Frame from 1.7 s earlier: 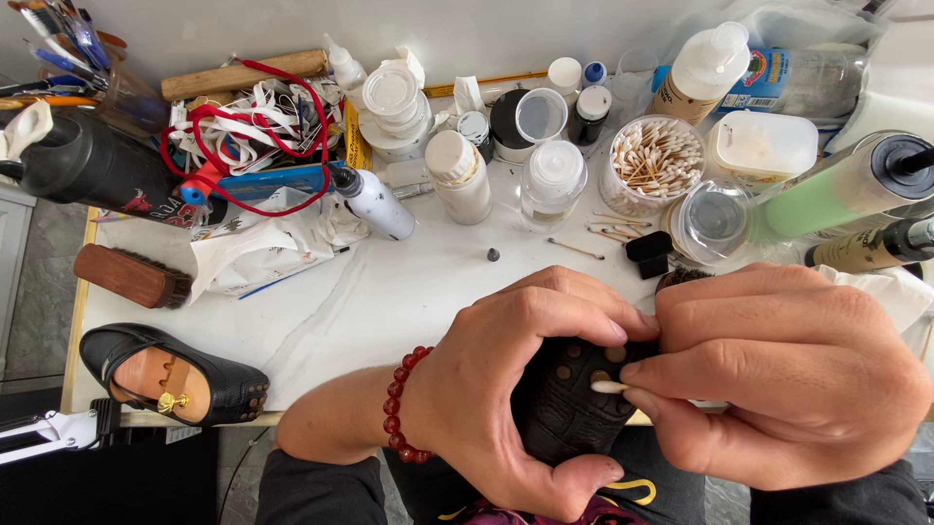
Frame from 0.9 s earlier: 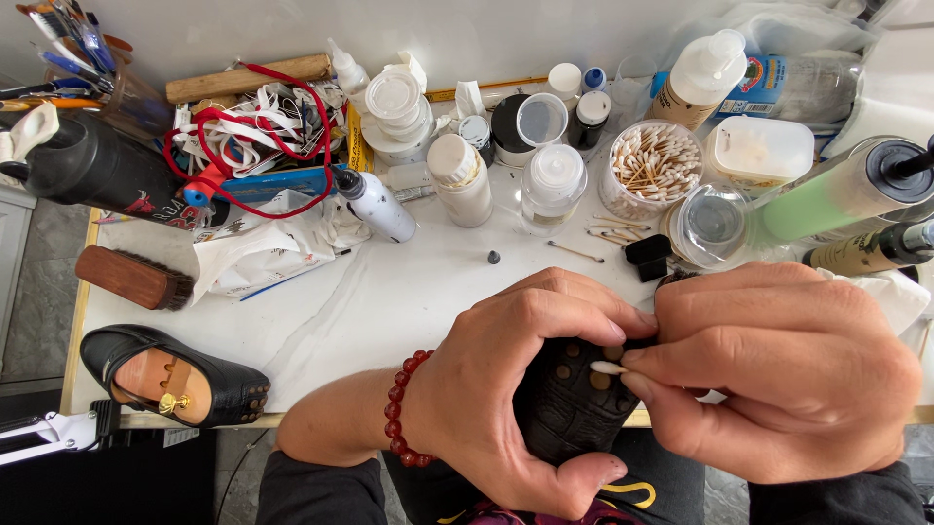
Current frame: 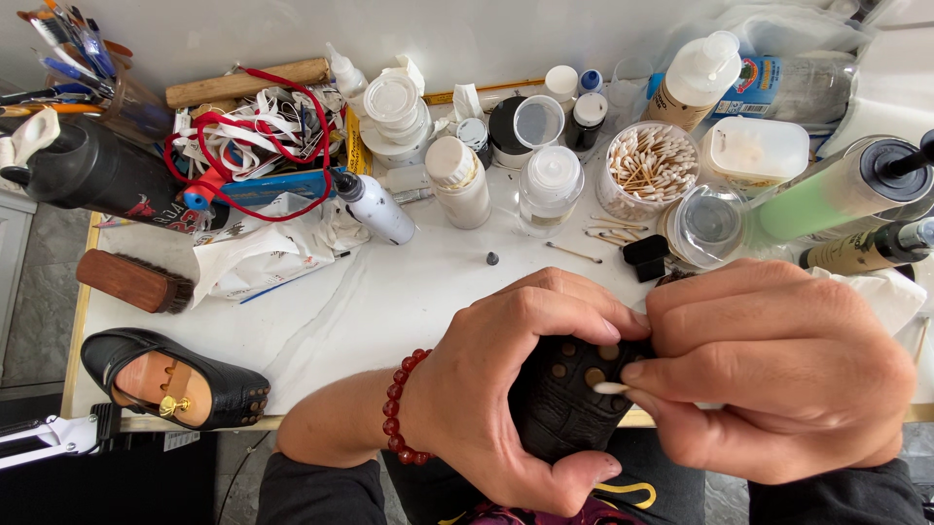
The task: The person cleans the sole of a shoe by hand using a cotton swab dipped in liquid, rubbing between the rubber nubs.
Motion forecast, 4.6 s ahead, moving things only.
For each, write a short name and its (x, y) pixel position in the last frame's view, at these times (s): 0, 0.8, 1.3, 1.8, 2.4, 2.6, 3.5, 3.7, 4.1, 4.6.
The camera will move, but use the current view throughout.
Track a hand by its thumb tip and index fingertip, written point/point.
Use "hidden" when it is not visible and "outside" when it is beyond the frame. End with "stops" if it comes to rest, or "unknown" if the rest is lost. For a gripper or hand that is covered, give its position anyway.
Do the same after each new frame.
black leather loafer with brown rubber nubs: (569, 397) (556, 367) (557, 374) (557, 372) (560, 377) (561, 377) (591, 366) (590, 359) (585, 361) (583, 362)
wooden cotton swab: (642, 392) (631, 377) (622, 384) (637, 375) (636, 378) (626, 382) (700, 344) (695, 353) (652, 365) (657, 363)
left hand: (605, 458)/(599, 333) (564, 443)/(577, 317) (578, 446)/(584, 325) (582, 445)/(580, 323) (591, 449)/(582, 325) (591, 446)/(582, 323) (619, 422)/(605, 292) (623, 422)/(592, 296) (633, 433)/(588, 303) (636, 426)/(579, 310)
right hand: (640, 371)/(647, 365) (628, 371)/(636, 361) (624, 373)/(640, 368) (637, 371)/(647, 361) (621, 367)/(657, 377) (618, 369)/(655, 383) (664, 341)/(680, 334) (664, 347)/(680, 336) (646, 349)/(665, 346) (649, 352)/(681, 359)

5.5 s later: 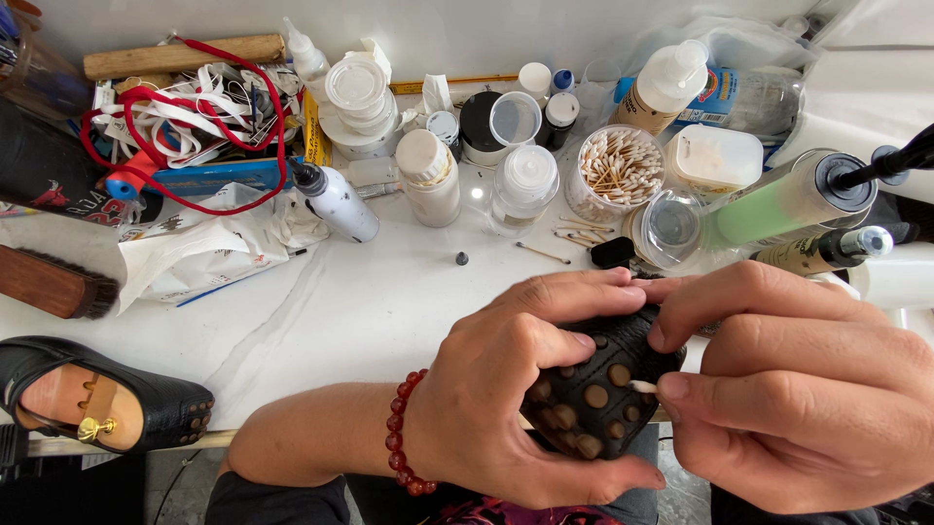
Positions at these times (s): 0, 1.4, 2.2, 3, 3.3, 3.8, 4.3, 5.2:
black leather loafer with brown rubber nubs: (601, 379) (585, 364) (579, 364) (582, 371) (583, 372) (583, 375) (578, 376) (574, 376)
wooden cotton swab: (664, 391) (634, 387) (649, 381) (644, 395) (640, 398) (663, 378) (677, 402) (652, 393)
left hand: (645, 488)/(589, 347) (645, 410)/(610, 303) (635, 417)/(592, 302) (640, 415)/(595, 326) (640, 417)/(595, 329) (645, 420)/(591, 331) (638, 419)/(582, 328) (636, 418)/(580, 333)
right hand: (666, 366)/(694, 386) (622, 389)/(646, 375) (650, 362)/(668, 353) (634, 371)/(669, 382) (629, 379)/(669, 391) (662, 365)/(693, 370) (643, 389)/(664, 379) (635, 383)/(668, 387)

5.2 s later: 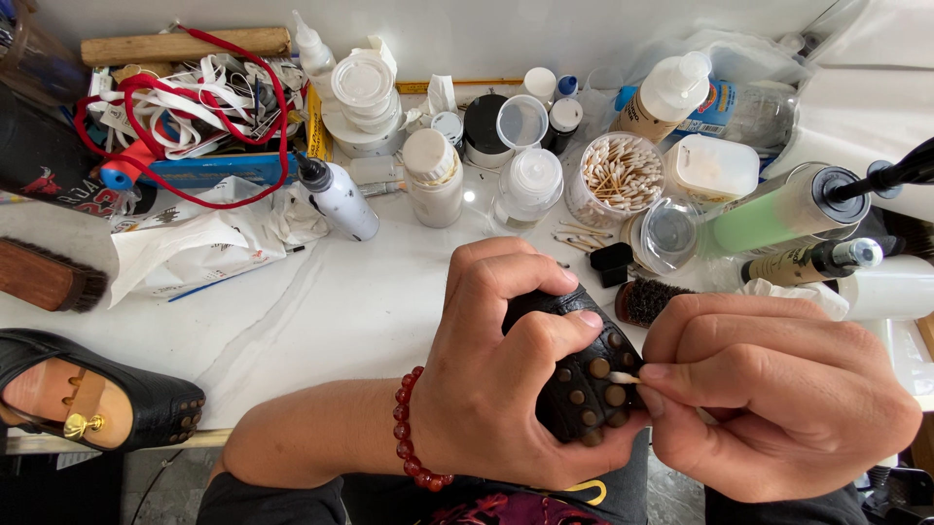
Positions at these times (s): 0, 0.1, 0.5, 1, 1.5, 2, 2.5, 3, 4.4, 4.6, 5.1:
black leather loafer with brown rubber nubs: (581, 367) (580, 366) (581, 365) (585, 370) (583, 370) (585, 368) (584, 364) (588, 347) (575, 336) (581, 344) (580, 345)
wooden cotton swab: (657, 382) (650, 384) (685, 375) (660, 384) (647, 377) (654, 389) (659, 378) (688, 362) (676, 348) (661, 359) (646, 358)
left hand: (638, 408)/(591, 324) (637, 403)/(587, 323) (643, 406)/(585, 321) (644, 412)/(597, 329) (642, 408)/(597, 324) (641, 406)/(594, 326) (639, 401)/(589, 321) (668, 406)/(574, 309) (617, 397)/(553, 300) (626, 416)/(576, 296) (621, 406)/(576, 295)
right hand: (640, 373)/(672, 377) (634, 370)/(669, 378) (650, 357)/(670, 368) (643, 369)/(669, 375) (634, 370)/(660, 377) (634, 367)/(656, 368) (640, 356)/(676, 367) (664, 341)/(679, 342) (645, 334)/(673, 335) (650, 347)/(676, 348) (636, 346)/(655, 338)

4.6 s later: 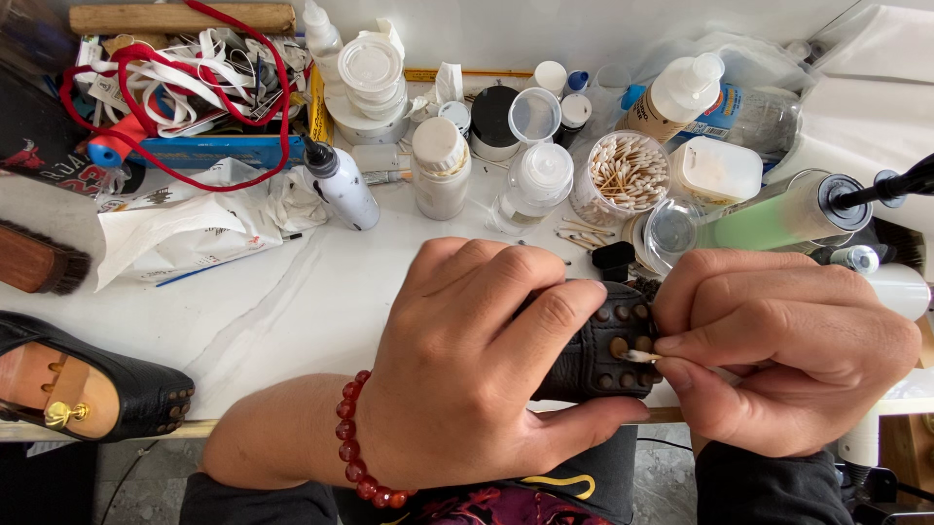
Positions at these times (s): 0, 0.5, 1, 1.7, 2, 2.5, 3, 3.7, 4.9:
wooden cotton swab: (671, 362) (658, 360) (662, 371) (672, 384) (667, 376) (670, 379) (678, 371) (676, 382) (646, 370)
left hand: (638, 418)/(594, 296) (631, 408)/(593, 294) (641, 414)/(597, 299) (643, 432)/(601, 309) (642, 425)/(600, 307) (639, 432)/(600, 314) (641, 433)/(606, 317) (649, 425)/(610, 308) (617, 382)/(569, 301)
right hand: (661, 349)/(686, 351) (648, 348)/(667, 341) (646, 363)/(671, 357) (660, 378)/(678, 371) (658, 369)/(680, 371) (651, 371)/(689, 380) (654, 353)/(696, 371) (660, 363)/(696, 376) (626, 357)/(662, 356)

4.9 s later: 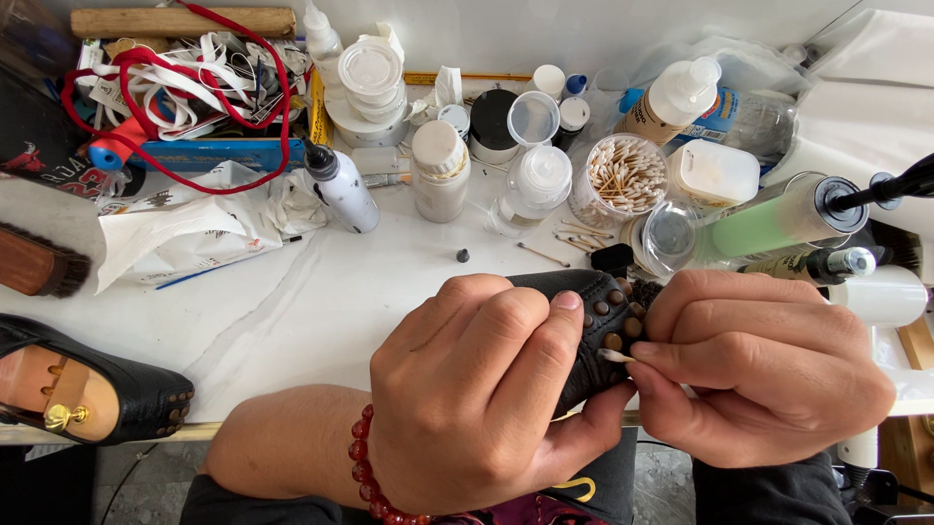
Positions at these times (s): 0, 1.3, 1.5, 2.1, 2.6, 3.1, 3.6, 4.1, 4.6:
black leather loafer with brown rubber nubs: (590, 332) (557, 353) (531, 347) (558, 343) (568, 361) (575, 356) (550, 339) (560, 375) (568, 380)
wooden cotton swab: (645, 365) (667, 338) (647, 340) (633, 339) (636, 352) (689, 339) (661, 300) (662, 349) (668, 365)
left hand: (617, 376)/(569, 297) (550, 424)/(553, 247) (532, 430)/(542, 240) (604, 436)/(596, 225) (632, 440)/(603, 247) (614, 434)/(603, 258) (564, 415)/(587, 256) (552, 457)/(607, 305) (561, 458)/(611, 336)
right hand: (626, 352)/(661, 351) (628, 322)/(660, 325) (623, 328)/(645, 330) (617, 321)/(641, 319) (627, 329)/(645, 327) (661, 311)/(690, 322) (635, 301)/(652, 294) (639, 363)/(651, 356) (637, 372)/(655, 369)

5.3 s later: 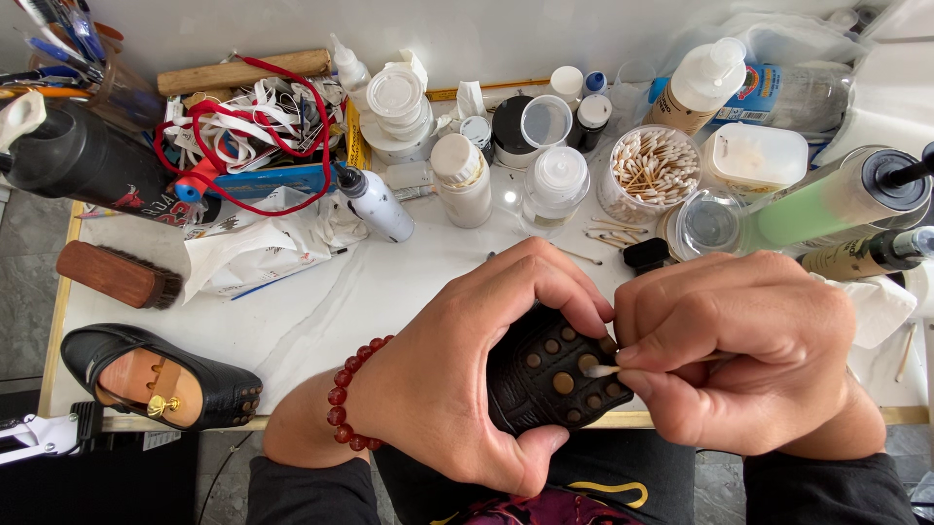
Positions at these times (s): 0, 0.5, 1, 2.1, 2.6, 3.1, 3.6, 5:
black leather loafer with brown rubber nubs: (552, 372) (551, 366) (553, 367) (523, 331) (531, 308) (550, 345) (530, 352) (539, 349)
wooden cotton swab: (645, 365) (655, 351) (659, 349) (697, 286) (731, 223) (594, 130) (589, 152) (668, 133)
left hand: (552, 444)/(583, 334) (552, 438)/(583, 327) (554, 442)/(586, 332) (513, 378)/(556, 268) (520, 336)/(547, 229) (548, 412)/(580, 285) (524, 422)/(553, 300) (544, 412)/(558, 293)
right hand: (633, 368)/(652, 369) (625, 351)/(656, 362) (627, 345)/(655, 356) (677, 288)/(685, 291) (707, 216)/(711, 218) (586, 139)/(590, 128) (586, 154)/(586, 149) (648, 138)/(657, 134)

